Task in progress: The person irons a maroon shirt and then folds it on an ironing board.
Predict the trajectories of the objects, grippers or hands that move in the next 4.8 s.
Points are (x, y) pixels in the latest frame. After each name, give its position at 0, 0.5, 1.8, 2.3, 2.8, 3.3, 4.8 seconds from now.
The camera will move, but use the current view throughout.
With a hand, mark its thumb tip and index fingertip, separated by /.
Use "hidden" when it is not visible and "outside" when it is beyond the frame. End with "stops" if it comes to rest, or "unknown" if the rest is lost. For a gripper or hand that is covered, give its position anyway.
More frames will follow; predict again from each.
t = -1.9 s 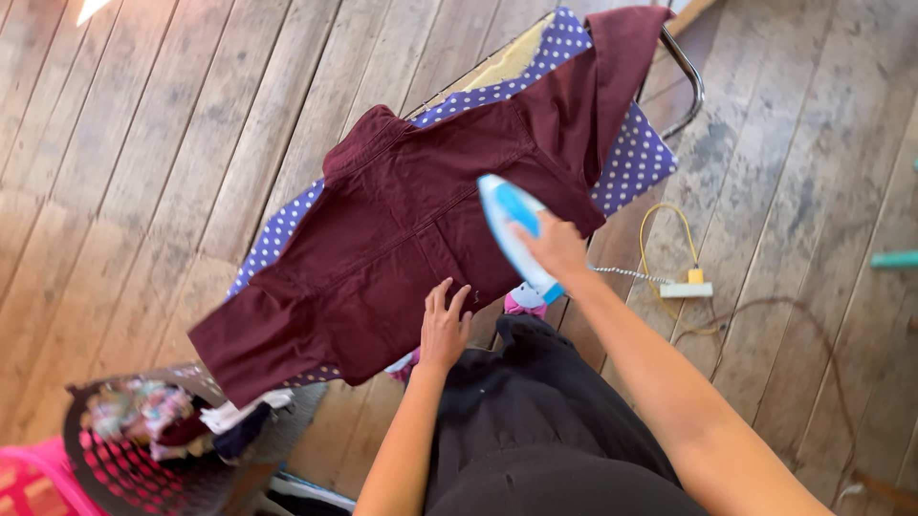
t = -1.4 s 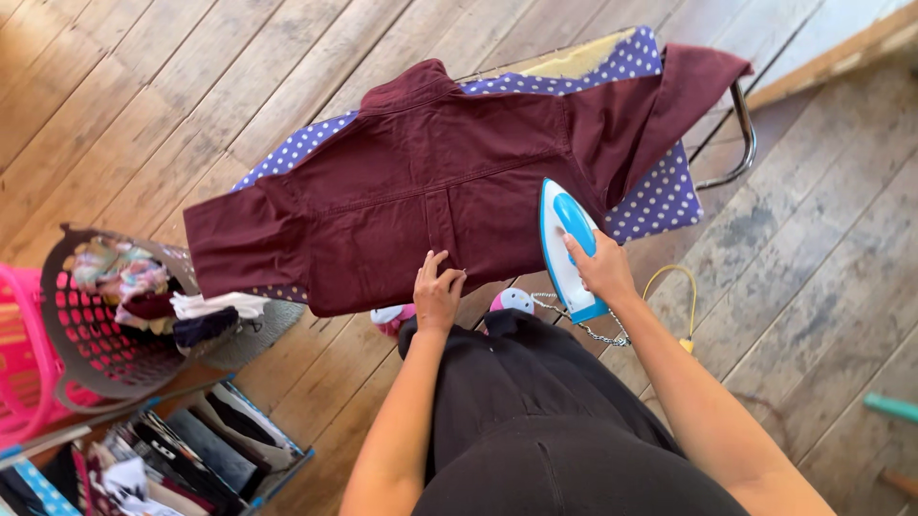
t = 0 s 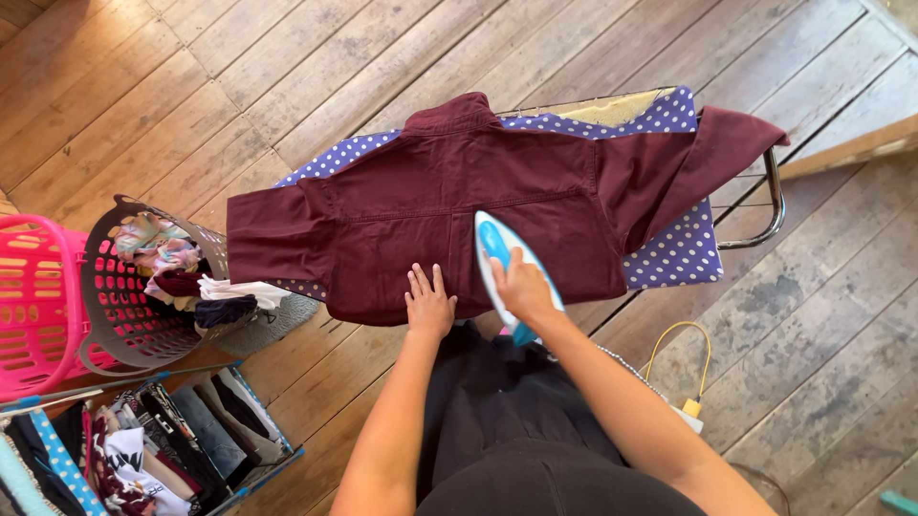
blue and white iron: (514, 275) (572, 267) (774, 252) (710, 220) stops
maroon shirt: (462, 222) (462, 222) (462, 222) (462, 222) (488, 197) (483, 230) (475, 228)
left hand: (455, 298)/(433, 264) (454, 298)/(433, 264) (435, 292)/(424, 271) (279, 255)/(273, 270) (219, 175)/(230, 158) (324, 194)/(325, 199) (336, 308)/(330, 322)
right hand: (494, 257)/(514, 257) (572, 244)/(583, 258) (773, 223)/(780, 229) (633, 204)/(640, 206) (749, 79)/(738, 64) (603, 178)/(616, 183) (636, 279)/(643, 293)

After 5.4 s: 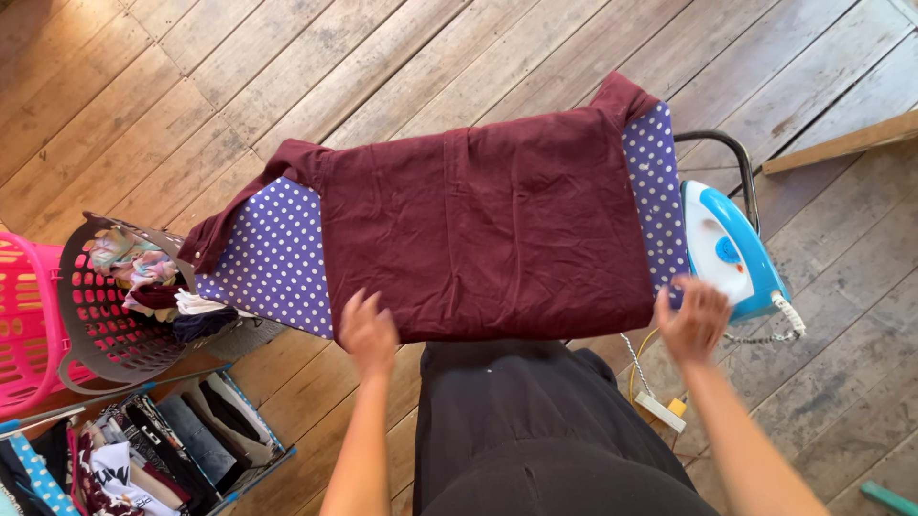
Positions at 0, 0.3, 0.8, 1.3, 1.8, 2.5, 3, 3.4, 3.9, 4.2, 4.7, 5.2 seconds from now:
blue and white iron: (727, 254) (727, 254) (625, 239) (561, 226) (539, 232) (628, 203) (509, 199) (515, 210) (553, 211) (545, 184) (568, 195) (607, 213)
left hand: (384, 313)/(374, 295) (456, 300)/(447, 267) (457, 299)/(441, 248) (460, 306)/(433, 236) (463, 305)/(437, 236) (455, 308)/(430, 236) stops
right hand: (665, 285)/(682, 278) (721, 213)/(751, 203) (620, 242)/(616, 243) (550, 222)/(563, 227) (517, 224)/(533, 217) (618, 197)/(636, 204) (487, 199)/(504, 205) (494, 208)/(514, 212) (532, 212)/(554, 214) (535, 187)/(557, 187) (566, 192)/(583, 202) (597, 214)/(617, 219)

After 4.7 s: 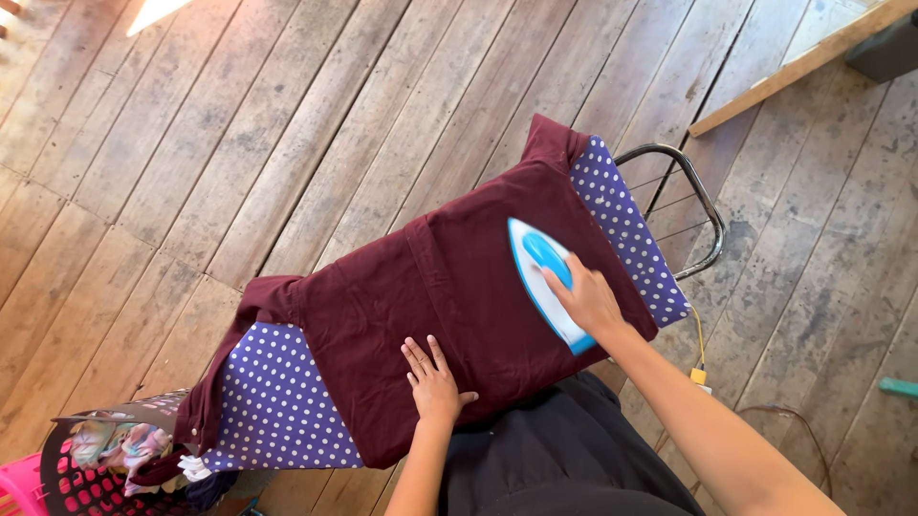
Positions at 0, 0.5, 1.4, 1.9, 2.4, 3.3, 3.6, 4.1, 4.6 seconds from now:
blue and white iron: (552, 284) (589, 288) (607, 346) (585, 347) (523, 382) (582, 286) (575, 337) (494, 354) (373, 418)
left hand: (478, 397)/(427, 336) (480, 399)/(428, 338) (476, 400)/(426, 337) (469, 405)/(419, 365) (463, 408)/(418, 369) (469, 410)/(428, 372) (472, 415)/(431, 376) (407, 464)/(381, 442) (348, 451)/(327, 419)
right hand: (545, 266)/(562, 265) (581, 276)/(599, 268) (591, 344)/(609, 319) (568, 348)/(585, 328) (507, 382)/(510, 371) (573, 275)/(585, 276) (569, 327)/(582, 328) (490, 357)/(498, 352) (357, 429)/(370, 416)

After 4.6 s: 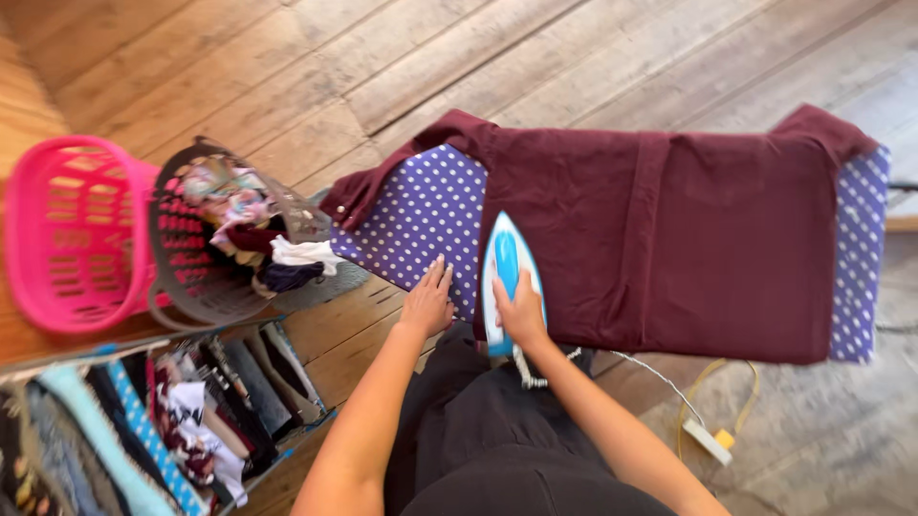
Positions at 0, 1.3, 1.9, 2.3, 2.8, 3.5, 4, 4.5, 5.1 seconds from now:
blue and white iron: (509, 284) (490, 242) (570, 181) (596, 158) (539, 216) (514, 222) (569, 303) (482, 298) (482, 277)
left hand: (445, 303)/(445, 265) (456, 302)/(436, 280) (459, 297)/(439, 276) (457, 298)/(437, 275) (456, 305)/(438, 279) (443, 307)/(434, 257) (444, 305)/(429, 256) (417, 295)/(430, 263) (422, 307)/(438, 267)
right hand: (493, 284)/(504, 281) (489, 241)/(507, 235) (565, 184)/(571, 199) (584, 161)/(582, 176) (501, 231)/(524, 227) (492, 220)/(512, 226) (554, 287)/(559, 296) (463, 274)/(474, 286) (477, 262)/(498, 269)

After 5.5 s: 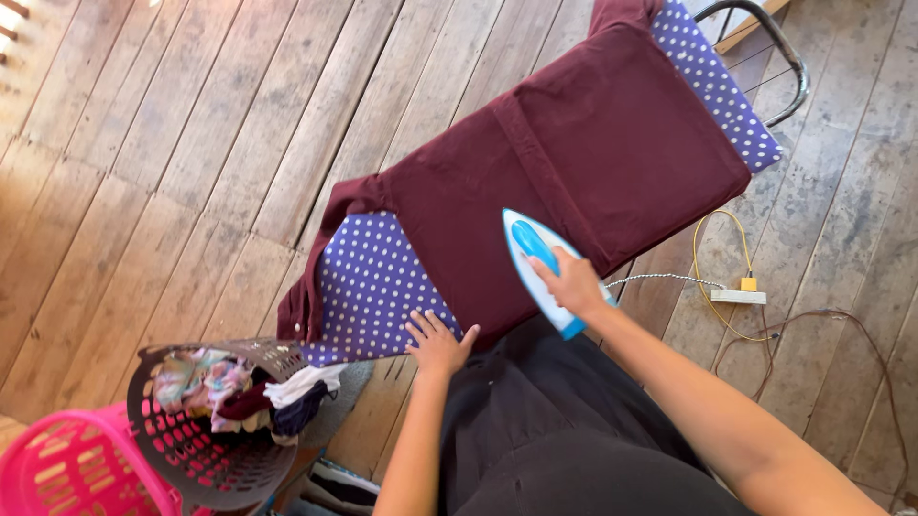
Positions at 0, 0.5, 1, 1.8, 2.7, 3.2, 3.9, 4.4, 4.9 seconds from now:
blue and white iron: (552, 272) (556, 194) (629, 155) (685, 168) (779, 97) stops
maroon shirt: (555, 182) (555, 182) (555, 182) (555, 182) (552, 181) (582, 131) (558, 177) (556, 167) (552, 162)
left hand: (476, 327)/(426, 308) (444, 332)/(423, 307) (470, 357)/(428, 318) (491, 349)/(429, 304) (469, 316)/(445, 323) (396, 148)/(400, 158) (473, 298)/(466, 310) (579, 262)/(575, 261) (568, 244)/(569, 248)
right hand: (532, 255)/(547, 256) (539, 174)/(553, 181) (622, 140)/(645, 142) (684, 150)/(711, 158) (698, 178)/(719, 152) outside (713, 151)/(706, 158) (620, 238)/(606, 231) (598, 223)/(593, 226)

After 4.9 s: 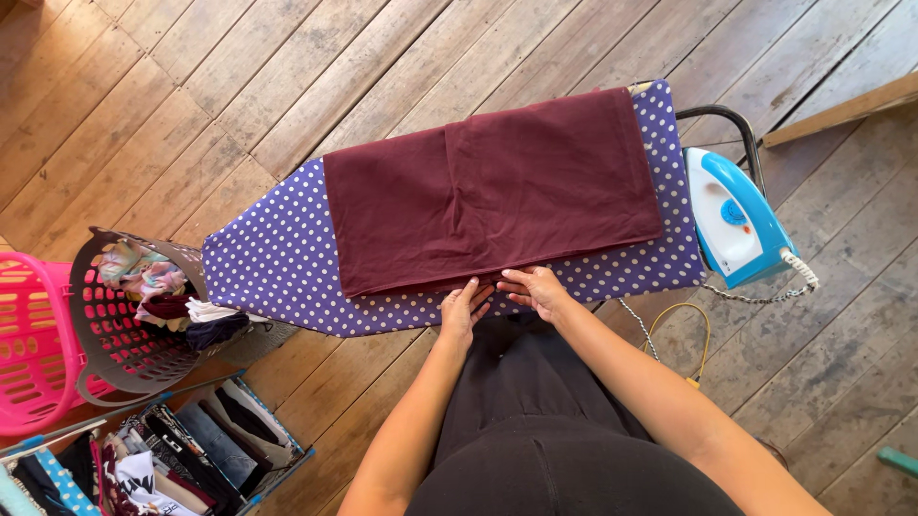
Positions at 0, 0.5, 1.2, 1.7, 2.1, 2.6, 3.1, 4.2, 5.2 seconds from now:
blue and white iron: (733, 218) (733, 218) (733, 218) (733, 218) (733, 218) (648, 173) (569, 227) (585, 223) (529, 214)
left hand: (474, 279)/(477, 283) (486, 278)/(489, 289) (491, 221)/(477, 181) (493, 302)/(471, 249) (489, 319)/(474, 257) (486, 335)/(476, 264) (424, 289)/(379, 268) (441, 287)/(388, 259) (443, 287)/(393, 257)
right hand: (506, 270)/(505, 271) (508, 280)/(512, 289) (540, 295)/(535, 282) (557, 225)/(585, 191) (700, 188)/(737, 166) (635, 171)/(675, 179) (559, 256)/(593, 234) (565, 251)/(601, 229) (515, 197)/(538, 203)

